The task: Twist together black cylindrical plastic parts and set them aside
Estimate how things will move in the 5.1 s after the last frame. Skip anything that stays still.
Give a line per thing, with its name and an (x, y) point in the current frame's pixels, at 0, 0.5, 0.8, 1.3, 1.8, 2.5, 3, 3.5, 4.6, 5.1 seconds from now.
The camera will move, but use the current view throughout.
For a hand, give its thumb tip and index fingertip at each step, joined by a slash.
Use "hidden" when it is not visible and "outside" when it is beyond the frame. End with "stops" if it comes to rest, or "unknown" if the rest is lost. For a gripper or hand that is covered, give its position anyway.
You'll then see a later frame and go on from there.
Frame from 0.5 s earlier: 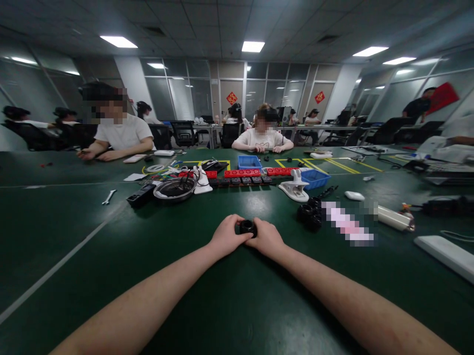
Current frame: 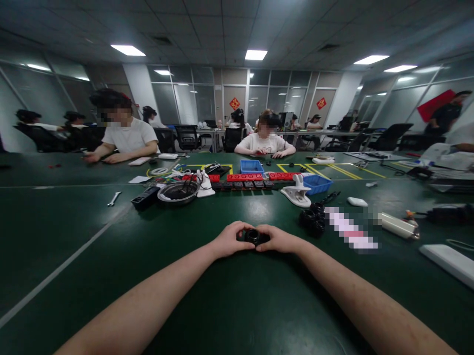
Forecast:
right hand: (256, 250)/(251, 240) (252, 250)/(258, 240) (248, 244)/(256, 236) (255, 249)/(251, 237) (255, 249)/(256, 239) (256, 249)/(249, 238) (257, 249)/(255, 240) (250, 249)/(255, 235) (249, 251)/(258, 240) (259, 252)/(253, 243)

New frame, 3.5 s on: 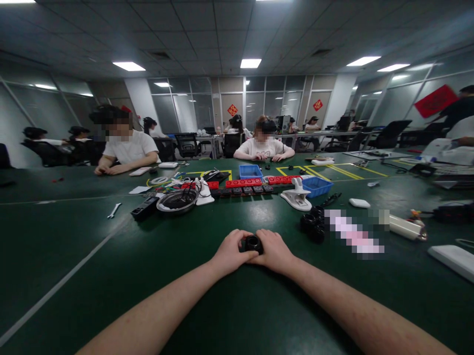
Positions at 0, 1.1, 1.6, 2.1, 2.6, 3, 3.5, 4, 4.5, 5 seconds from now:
right hand: (250, 259)/(254, 243) (249, 261)/(258, 248) (259, 262)/(253, 252) (258, 266)/(259, 251) (250, 261)/(254, 242) (258, 258)/(252, 249) (253, 260)/(258, 248) (259, 260)/(252, 251) (254, 262)/(258, 249) (253, 264)/(249, 241)

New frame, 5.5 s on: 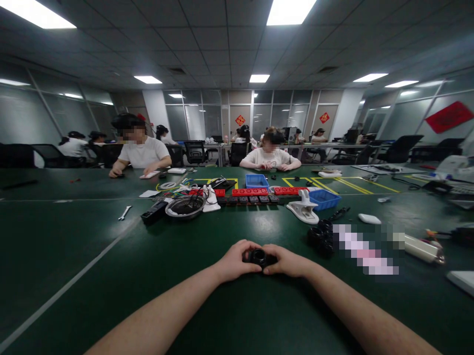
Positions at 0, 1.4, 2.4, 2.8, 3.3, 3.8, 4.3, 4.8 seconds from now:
right hand: (265, 274)/(257, 262) (261, 274)/(260, 260) (264, 272)/(258, 260) (257, 271)/(264, 260) (263, 273)/(258, 260) (264, 273)/(261, 261) (255, 274)/(260, 255) (263, 276)/(257, 258)

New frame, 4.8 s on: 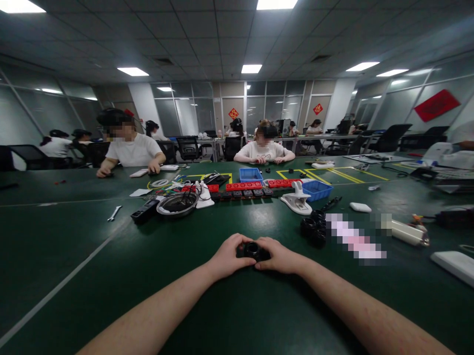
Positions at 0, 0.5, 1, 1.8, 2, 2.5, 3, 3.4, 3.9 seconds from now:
right hand: (257, 269)/(250, 252) (253, 268)/(256, 253) (252, 269)/(248, 246) (256, 268)/(256, 253) (248, 264)/(257, 251) (257, 267)/(251, 252) (257, 266)/(253, 253) (250, 262)/(257, 251) (257, 266)/(251, 252)

